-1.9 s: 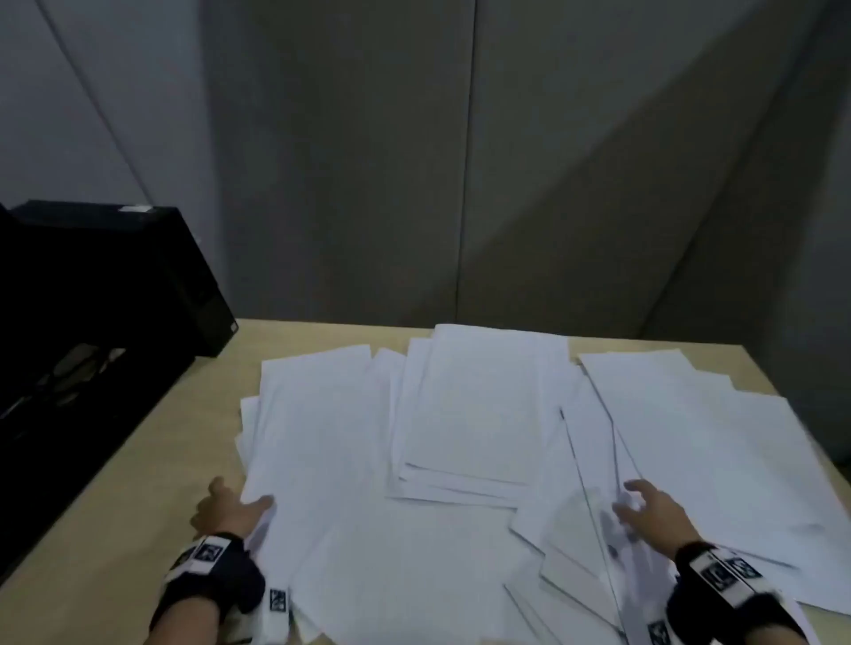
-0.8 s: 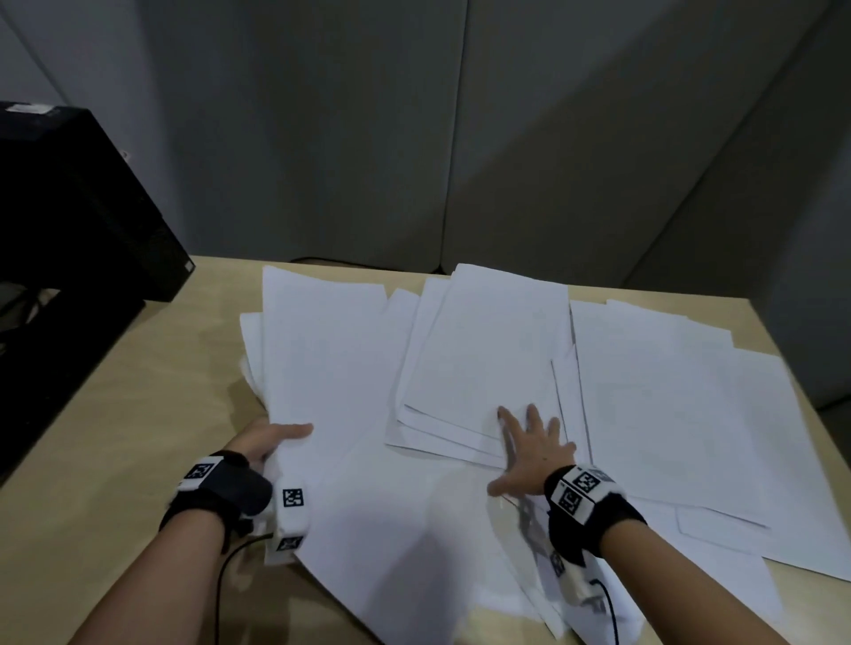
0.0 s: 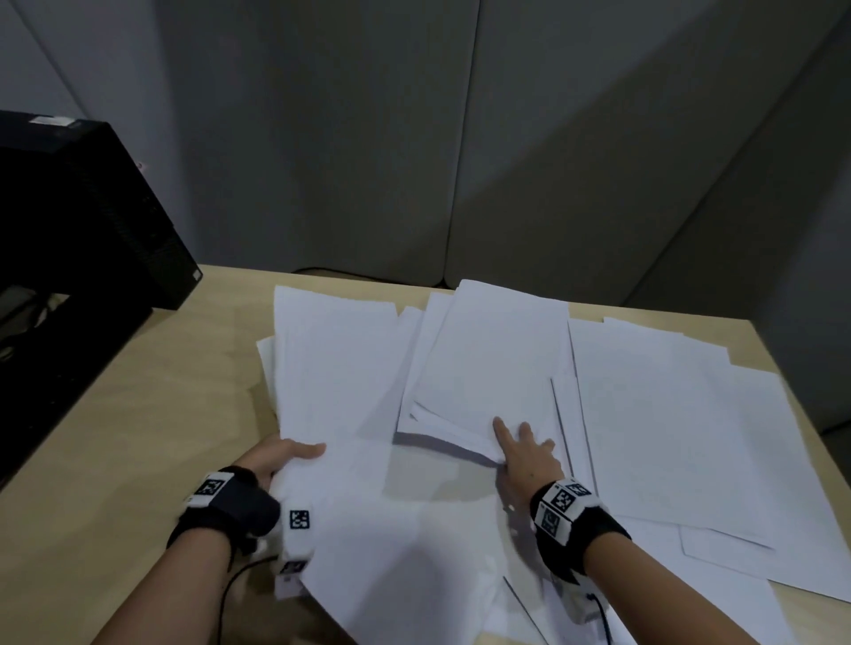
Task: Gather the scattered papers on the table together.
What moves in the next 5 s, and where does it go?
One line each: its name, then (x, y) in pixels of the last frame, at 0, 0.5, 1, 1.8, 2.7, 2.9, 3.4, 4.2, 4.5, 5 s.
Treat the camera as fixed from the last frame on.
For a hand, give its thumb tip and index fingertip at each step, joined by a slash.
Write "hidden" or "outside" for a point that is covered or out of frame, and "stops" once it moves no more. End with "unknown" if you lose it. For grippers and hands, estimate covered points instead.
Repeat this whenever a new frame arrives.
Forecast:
pile of white paper sheets: (512, 442) (519, 444) (522, 449) (541, 455) (500, 460) (504, 458) (504, 465) (488, 468) (492, 471) (503, 479)
left hand: (327, 455)/(329, 448) (336, 383)/(326, 396) (359, 447)/(344, 431) (379, 448)/(375, 435) (384, 452)/(356, 421) (382, 447)/(351, 419) (396, 442)/(372, 423) (374, 463)/(371, 434) (368, 382)/(384, 399) (387, 440)/(388, 435)
right hand: (511, 471)/(496, 421) (454, 508)/(437, 458) (554, 462)/(584, 429) (592, 472)/(601, 470) (568, 434)/(586, 424) (552, 434)/(589, 432) (576, 453)/(609, 447) (572, 491)/(561, 474) (523, 467)/(517, 451) (676, 503)/(735, 521)

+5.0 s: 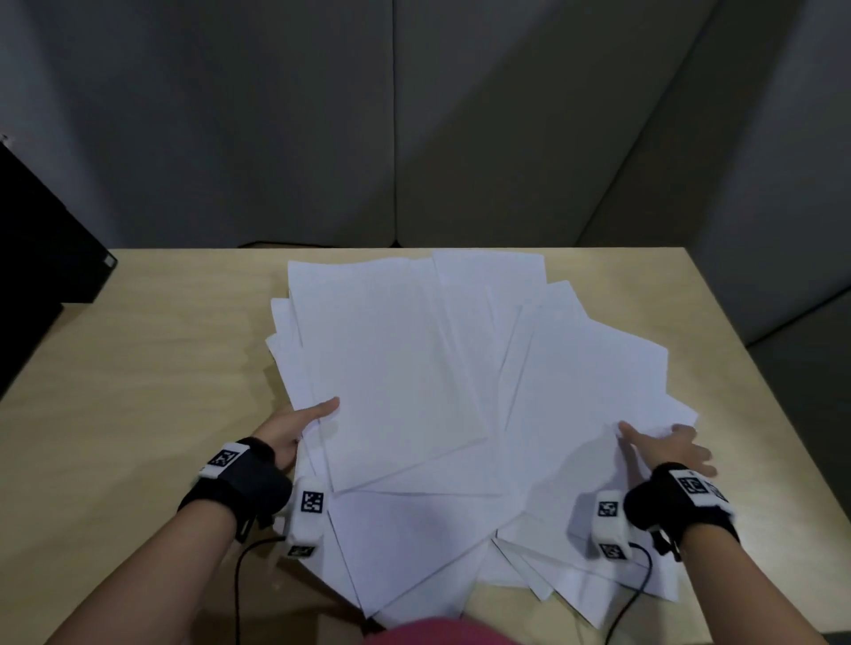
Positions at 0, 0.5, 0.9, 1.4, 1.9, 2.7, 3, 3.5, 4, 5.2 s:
pile of white paper sheets: (463, 428) (453, 418) (453, 423) (436, 416) (434, 426) (428, 403) (449, 430) (420, 406) (424, 401) (452, 425)
left hand: (340, 408)/(342, 403) (303, 439)/(320, 407) (335, 407)/(332, 393) (314, 410)/(313, 393) (320, 410)/(315, 397) (338, 399)/(332, 381) (380, 413)/(369, 389) (327, 405)/(316, 395) (341, 395)/(331, 382) (358, 369)/(338, 353)
right hand: (621, 426)/(673, 434) (607, 425)/(622, 422) (621, 419)/(651, 409) (615, 433)/(644, 419) (572, 426)/(610, 431) (553, 403)/(554, 408) (540, 382)/(553, 386) (600, 449)/(603, 421) (567, 427)/(565, 418) (552, 407)/(557, 402)

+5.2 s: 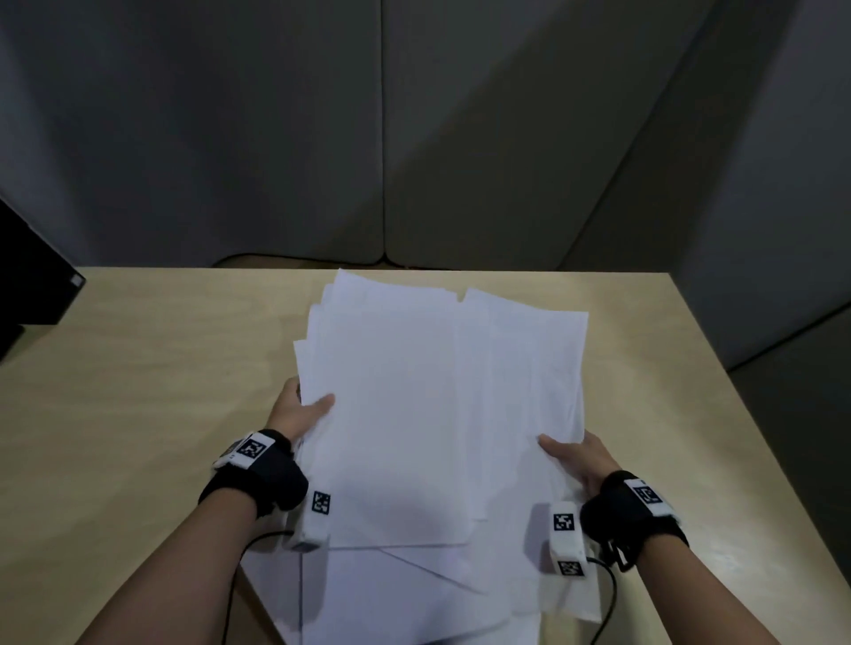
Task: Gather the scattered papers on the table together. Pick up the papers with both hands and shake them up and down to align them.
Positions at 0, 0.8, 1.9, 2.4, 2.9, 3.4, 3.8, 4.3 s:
pile of white paper sheets: (432, 459) (427, 438) (417, 464) (439, 465) (443, 463) (454, 456) (426, 459) (418, 458)
left hand: (335, 399)/(314, 380) (323, 384)/(317, 387) (301, 465)/(293, 472) (281, 502)/(275, 499) (276, 552)/(265, 576) (305, 509)/(290, 496) (211, 522)/(208, 494) (174, 495)/(162, 476)
right hand: (535, 440)/(540, 434) (516, 428)/(519, 418) (491, 467)/(506, 438) (516, 483)/(536, 469) (539, 497)/(555, 485) (529, 497)/(526, 501) (536, 498)/(541, 498) (552, 491)/(563, 493)

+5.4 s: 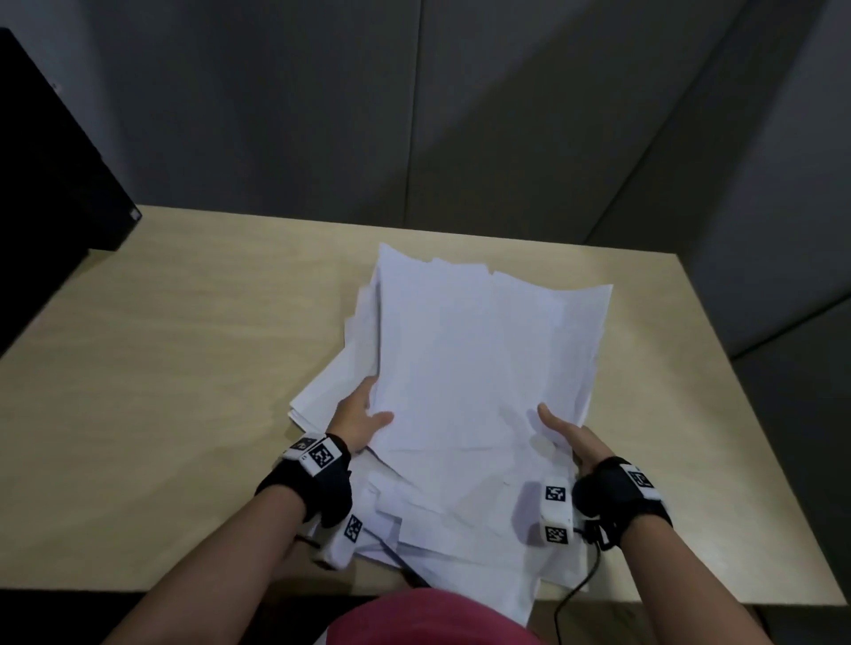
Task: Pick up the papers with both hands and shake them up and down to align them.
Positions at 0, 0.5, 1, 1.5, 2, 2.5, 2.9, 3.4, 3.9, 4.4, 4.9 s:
pile of white paper sheets: (465, 419) (450, 402) (442, 408) (447, 394) (451, 389) (519, 83) (480, 275) (471, 166) (489, 221) (461, 339) (488, 250)
left hand: (394, 411)/(378, 374) (344, 374)/(320, 359) (358, 363)/(337, 384) (371, 352)/(327, 353) (389, 367)/(378, 351) (396, 209)/(369, 181) (372, 295)/(360, 274) (367, 289)/(361, 261) (384, 271)/(390, 261) (355, 264)/(389, 285) (373, 302)/(380, 278)
right hand: (531, 403)/(531, 411) (535, 372)/(532, 397) (515, 382)/(527, 402) (516, 408)/(518, 392) (514, 391)/(520, 374) (576, 265)/(598, 239) (545, 354)/(540, 329) (555, 323)/(551, 305) (546, 322)/(535, 305) (524, 339)/(518, 323) (573, 326)/(549, 299)

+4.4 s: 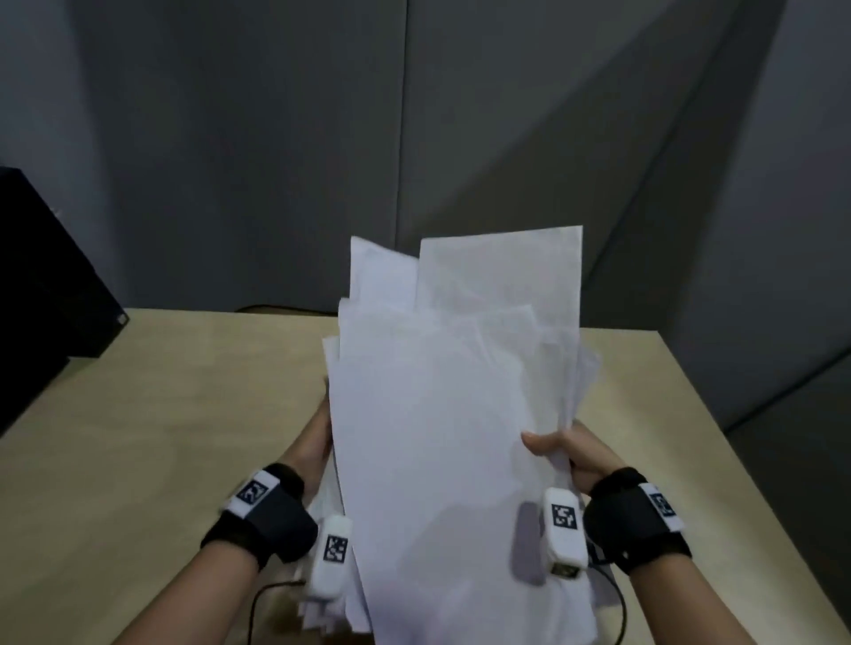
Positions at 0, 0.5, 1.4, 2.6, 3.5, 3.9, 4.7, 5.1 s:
pile of white paper sheets: (456, 446) (478, 362) (438, 455) (443, 480) (459, 446) (468, 371) (475, 335) (471, 321)
left hand: (344, 375)/(379, 392) (363, 429)/(370, 389) (369, 439)/(365, 433) (377, 498)/(370, 470) (381, 456)/(389, 427) (395, 372)/(382, 353) (378, 396)/(367, 348) (371, 362)/(357, 332)
right hand: (520, 440)/(513, 423) (571, 443)/(542, 406) (533, 463)/(526, 429) (520, 477)/(502, 478) (541, 506)/(511, 468) (551, 419)/(531, 383) (537, 420)/(531, 383) (550, 388)/(549, 361)

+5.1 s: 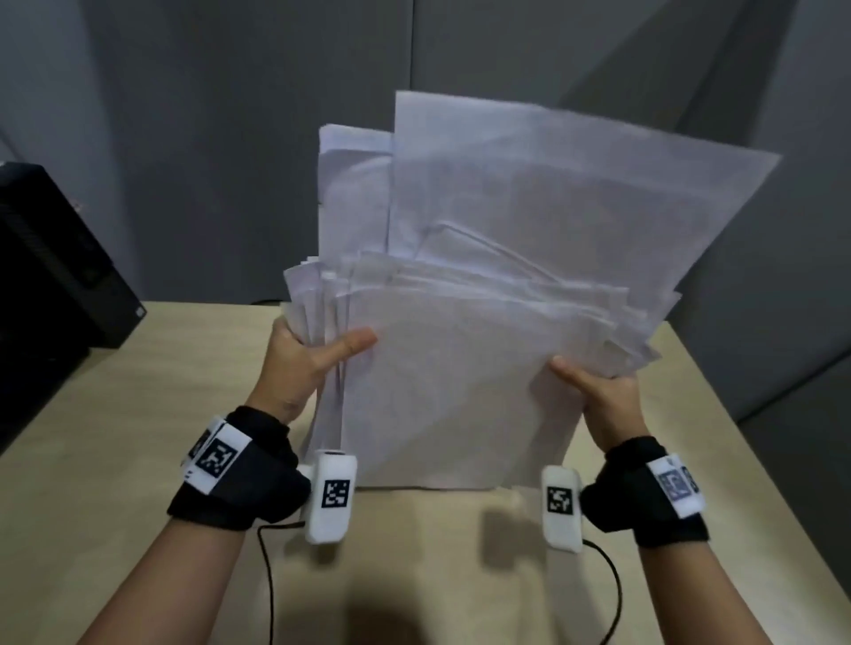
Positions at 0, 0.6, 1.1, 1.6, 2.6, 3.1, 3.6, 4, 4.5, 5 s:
pile of white paper sheets: (479, 306) (465, 325) (467, 313) (470, 363) (464, 377) (464, 376) (465, 379) stops
left hand: (381, 346)/(368, 317) (382, 330)/(375, 312) (376, 314)/(367, 297) (398, 330)/(371, 272) (356, 299)/(359, 282) (356, 303)/(373, 277) (402, 385)/(331, 256) (402, 361)/(383, 312) (393, 373)/(372, 340) (395, 366)/(381, 348)
right hand: (557, 370)/(556, 346) (507, 358)/(533, 331) (524, 337)/(544, 321) (532, 353)/(543, 330) (548, 354)/(538, 336) (543, 344)/(545, 333) (540, 344)/(545, 327) (533, 344)/(537, 323) (552, 301)/(579, 279) (592, 272)/(585, 307)

